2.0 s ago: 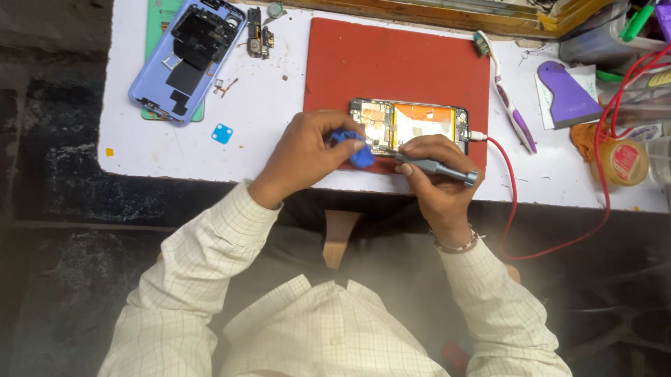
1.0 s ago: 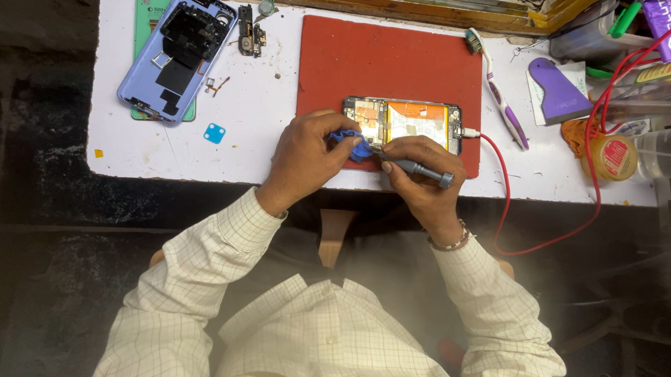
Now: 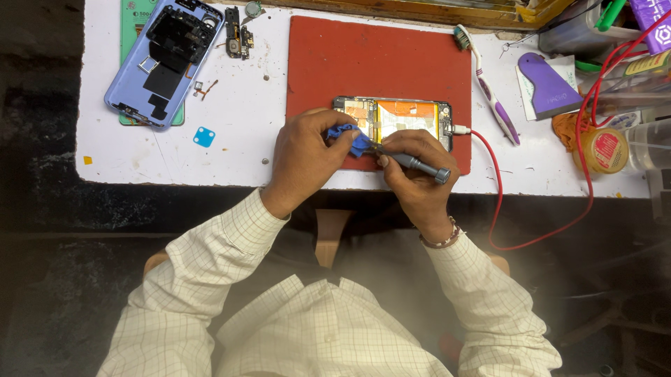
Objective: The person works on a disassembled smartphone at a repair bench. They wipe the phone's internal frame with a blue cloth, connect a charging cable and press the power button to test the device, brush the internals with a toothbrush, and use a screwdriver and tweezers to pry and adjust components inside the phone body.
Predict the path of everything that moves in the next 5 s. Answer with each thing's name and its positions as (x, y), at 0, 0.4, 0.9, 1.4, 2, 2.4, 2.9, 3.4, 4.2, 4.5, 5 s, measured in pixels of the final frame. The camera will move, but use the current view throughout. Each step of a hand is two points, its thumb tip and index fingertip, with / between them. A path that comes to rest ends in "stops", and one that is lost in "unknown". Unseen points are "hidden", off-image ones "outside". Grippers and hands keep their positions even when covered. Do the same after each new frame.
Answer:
opened smartphone with exposed battery: (393, 126) (393, 126) (393, 126) (393, 126) (393, 126) (393, 126) (393, 126) (393, 126) (390, 150) (395, 180) (405, 220)
small blue cloth: (352, 139) (352, 139) (353, 138) (352, 137) (354, 132) (390, 155) (523, 79) (522, 100) stops
grey precision screwdriver: (411, 162) (409, 163) (408, 161) (410, 159) (436, 154) (429, 157) (541, 88) (534, 112) stops
left hand: (356, 132)/(350, 124) (357, 132)/(351, 124) (355, 133)/(350, 124) (355, 133)/(348, 124) (360, 134)/(354, 128) (409, 181)/(419, 165) (359, 176)/(343, 132) (361, 203)/(349, 144) (362, 232)/(364, 173) (370, 274)/(347, 200) (421, 281)/(409, 253)
right hand: (384, 156)/(386, 145) (384, 157)/(383, 145) (385, 158)/(382, 145) (386, 156)/(384, 147) (463, 160)/(432, 161) (413, 183)/(420, 180) (528, 104)/(556, 92) (514, 191)/(526, 180) (428, 255)/(448, 186) (439, 299)/(510, 259) (455, 362)/(547, 357)

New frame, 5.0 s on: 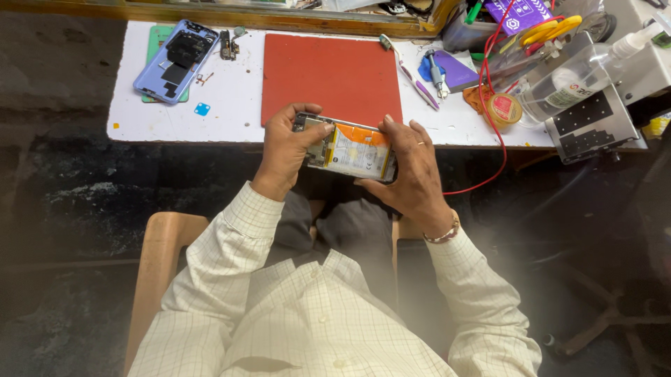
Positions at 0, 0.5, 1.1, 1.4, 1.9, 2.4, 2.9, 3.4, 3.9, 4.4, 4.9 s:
opened smartphone with exposed battery: (345, 148) (344, 157) (345, 160) (343, 161) (345, 170) (350, 184) (347, 186) (368, 99) (345, 95) (344, 77) (341, 77)
left hand: (330, 126)/(321, 110) (324, 138)/(312, 120) (330, 145)/(316, 126) (326, 146)/(314, 128) (313, 170)/(307, 163) (361, 160)/(360, 148) (383, 154)/(384, 150) (315, 130)/(327, 89) (307, 97)/(313, 84) (306, 76)/(306, 66) (307, 75)/(308, 65)
right hand: (360, 182)/(387, 118) (401, 149)/(398, 131) (398, 159)/(396, 144) (400, 155)/(396, 138) (381, 194)/(375, 185) (377, 192)/(372, 186) (377, 188)/(369, 186) (405, 105)/(399, 106) (381, 87)/(369, 98) (386, 147)/(372, 156) (377, 158)/(370, 162)

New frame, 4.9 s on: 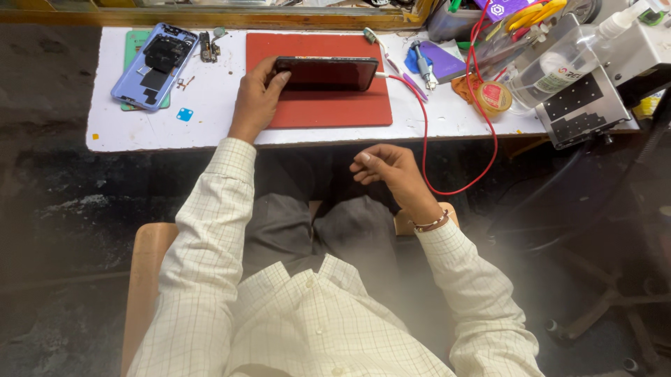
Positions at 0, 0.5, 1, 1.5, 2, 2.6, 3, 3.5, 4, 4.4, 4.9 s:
left hand: (288, 72)/(288, 62) (285, 73)/(283, 58) (292, 74)/(272, 41) (372, 80)/(367, 66) (370, 74)/(374, 74) (371, 73)/(372, 74) (371, 72)/(374, 72) (367, 72)/(371, 72) (371, 78)/(373, 77) (370, 83)/(372, 70) (302, 53)/(281, 22)
right hand: (366, 156)/(359, 160) (384, 128)/(384, 120) (372, 83)/(373, 67) (378, 81)/(378, 69) (396, 77)/(394, 71) (390, 80)/(388, 73) (387, 78)/(386, 72) (384, 77)/(384, 72) (380, 87)/(379, 78) (374, 89)/(376, 65) (370, 79)/(372, 66)

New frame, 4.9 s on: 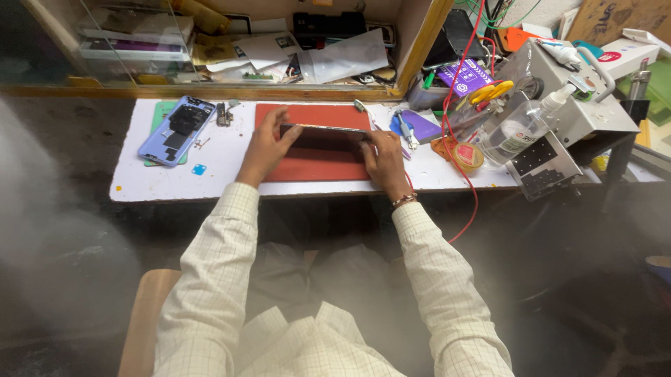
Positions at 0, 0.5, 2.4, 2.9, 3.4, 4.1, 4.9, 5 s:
opened smartphone with exposed battery: (326, 137) (322, 135) (318, 121) (319, 111) (319, 117) (321, 128) stops
left hand: (304, 124)/(288, 101) (286, 129)/(285, 110) (280, 118)/(280, 99) (281, 109)/(281, 89) (279, 116)/(278, 93) (282, 127)/(278, 103) (279, 132)/(280, 110) (279, 132)/(280, 110)
right hand: (362, 144)/(363, 133) (361, 143)/(365, 116) unknown

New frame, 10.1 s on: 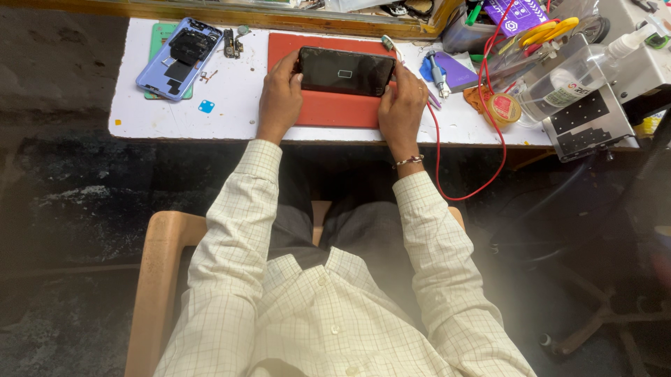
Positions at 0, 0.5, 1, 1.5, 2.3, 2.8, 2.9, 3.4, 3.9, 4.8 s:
opened smartphone with exposed battery: (346, 72) (347, 68) (345, 68) (345, 68) (345, 72) (345, 77) (345, 77) (345, 72) (347, 74) (360, 80)
left hand: (299, 71)/(300, 47) (300, 69)/(300, 47) (299, 70)/(300, 53) (299, 71)/(299, 54) (302, 71)/(301, 58) (308, 81)/(304, 67) (309, 82)/(304, 73) (307, 74)/(300, 46) (322, 66)/(327, 64) (335, 82)/(334, 68)
right hand: (390, 88)/(397, 61) (388, 86)/(398, 57) (386, 88)/(401, 53) (387, 87)/(410, 48) (381, 87)/(393, 58) (381, 88)/(394, 65) (381, 89)/(391, 67) (382, 94)/(385, 93) (381, 94)/(385, 94) (386, 111)/(413, 70)

